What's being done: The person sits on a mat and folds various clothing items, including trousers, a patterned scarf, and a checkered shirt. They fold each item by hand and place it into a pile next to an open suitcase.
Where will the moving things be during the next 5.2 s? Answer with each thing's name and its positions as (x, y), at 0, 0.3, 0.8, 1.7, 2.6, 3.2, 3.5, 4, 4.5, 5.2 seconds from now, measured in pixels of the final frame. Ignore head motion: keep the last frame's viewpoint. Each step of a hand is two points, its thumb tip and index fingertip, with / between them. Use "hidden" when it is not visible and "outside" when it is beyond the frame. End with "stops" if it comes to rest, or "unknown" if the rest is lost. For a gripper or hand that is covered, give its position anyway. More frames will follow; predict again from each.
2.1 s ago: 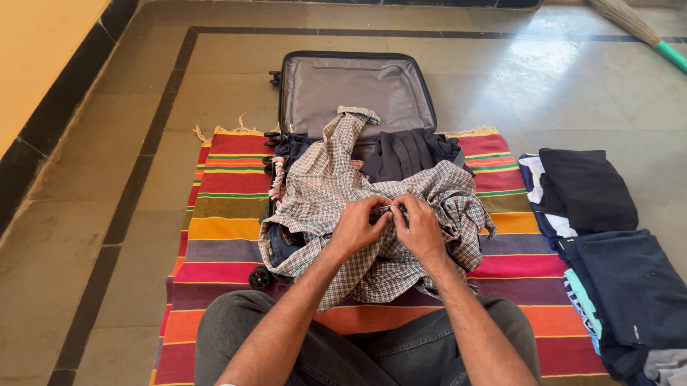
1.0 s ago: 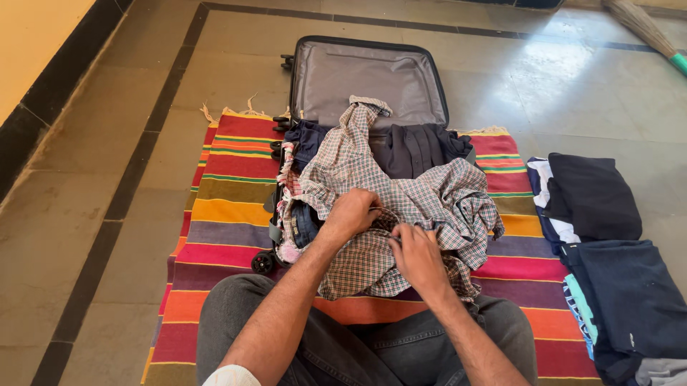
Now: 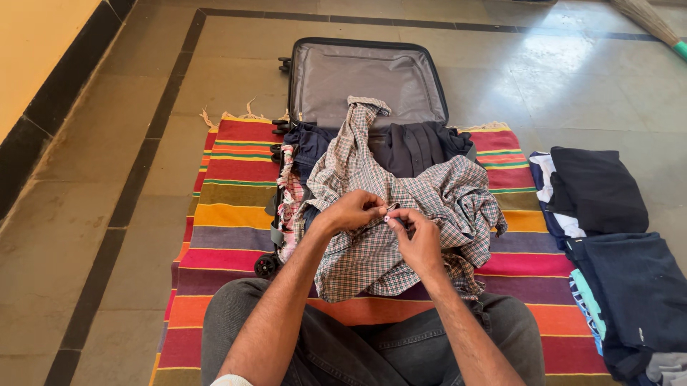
checkered shirt: (395, 206) (394, 205) (394, 203) (391, 208) outside (375, 157) (373, 158) (382, 181) (383, 186) (376, 175)
left hand: (384, 212)/(384, 212) (385, 210)/(383, 210) (384, 213)/(383, 214) (350, 197)/(349, 200) outside (267, 181)/(262, 182) (263, 138)/(271, 144) (260, 237)/(253, 236) (218, 226)/(226, 208) (298, 124)/(285, 118)
right hand: (388, 221)/(389, 218) (389, 218)/(392, 214) (386, 218)/(390, 210) (407, 213)/(404, 209) outside (481, 211)/(482, 212) (454, 196)/(465, 194) (511, 265)/(501, 253) (527, 291)/(520, 284) (499, 183)/(500, 179)

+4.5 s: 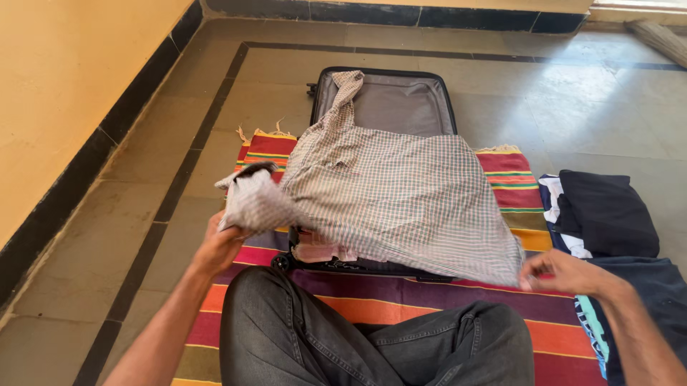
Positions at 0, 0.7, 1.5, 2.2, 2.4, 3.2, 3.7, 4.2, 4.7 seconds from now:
checkered shirt: (386, 195) (383, 189) (376, 203) (353, 189) (365, 201) (374, 198) (380, 196) (374, 213) (381, 195)
left hand: (240, 231)/(247, 216) (311, 144)/(300, 140) (266, 211)/(268, 221) (268, 211)/(265, 208) (264, 220)/(266, 212) (322, 220)/(324, 197) (310, 218)/(322, 202) (298, 157)/(290, 152) (271, 142)/(273, 146)
right hand: (531, 294)/(525, 288) (502, 194)/(504, 190) (454, 190)/(458, 177) (413, 129)/(401, 108) (455, 182)/(443, 176) (427, 219)/(428, 199) (431, 217)/(441, 197) (475, 183)/(472, 171) (509, 180)/(508, 176)

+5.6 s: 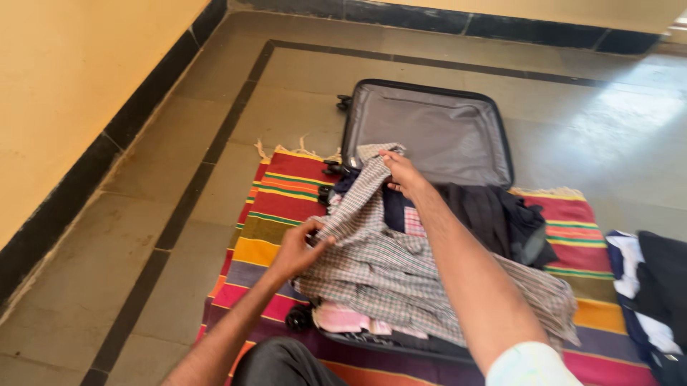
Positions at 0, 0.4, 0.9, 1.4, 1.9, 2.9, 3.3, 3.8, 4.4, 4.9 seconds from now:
checkered shirt: (413, 273) (424, 266) (445, 314) (429, 299) (425, 295) (432, 290) (408, 294) (399, 295) (414, 290) (401, 293)
left hand: (332, 241)/(324, 233) (325, 251)/(322, 240) (340, 302)/(353, 274) (345, 255)/(339, 248) (347, 247)/(348, 233) (488, 315)/(489, 278) (396, 250)/(404, 246) (427, 308)/(433, 279) (466, 281)/(484, 275) (422, 302)/(413, 273)
right hand: (384, 157)/(379, 153) (455, 213)/(441, 197) (453, 343)/(481, 346) (515, 303)/(511, 269) (508, 289)/(512, 274) (588, 306)/(598, 295) (421, 327)/(419, 292) (484, 297)/(513, 281) (490, 296)/(505, 280) (457, 309)/(486, 292)

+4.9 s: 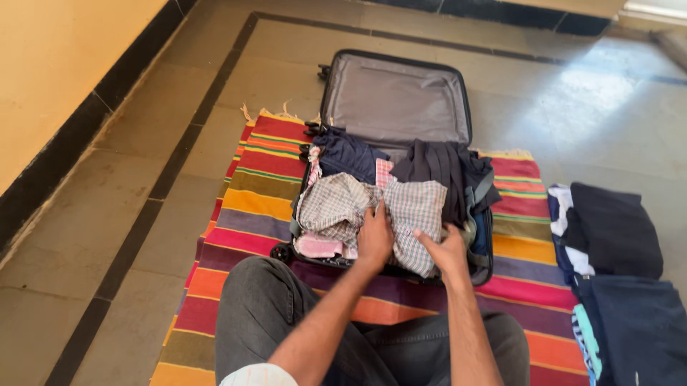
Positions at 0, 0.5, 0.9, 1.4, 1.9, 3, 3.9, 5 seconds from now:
checkered shirt: (370, 214) (339, 205) (340, 191) (350, 185) (403, 214) (661, 334) outside outside
left hand: (388, 221)/(381, 197) (328, 195)/(307, 189) (352, 199)/(352, 176) (336, 176)/(334, 160) (378, 186)/(406, 177) (637, 313)/(630, 292) outside outside
right hand: (416, 226)/(442, 217) (367, 183)/(365, 165) (337, 215)/(347, 187) (350, 196)/(362, 180) (430, 165)/(427, 136) outside outside outside

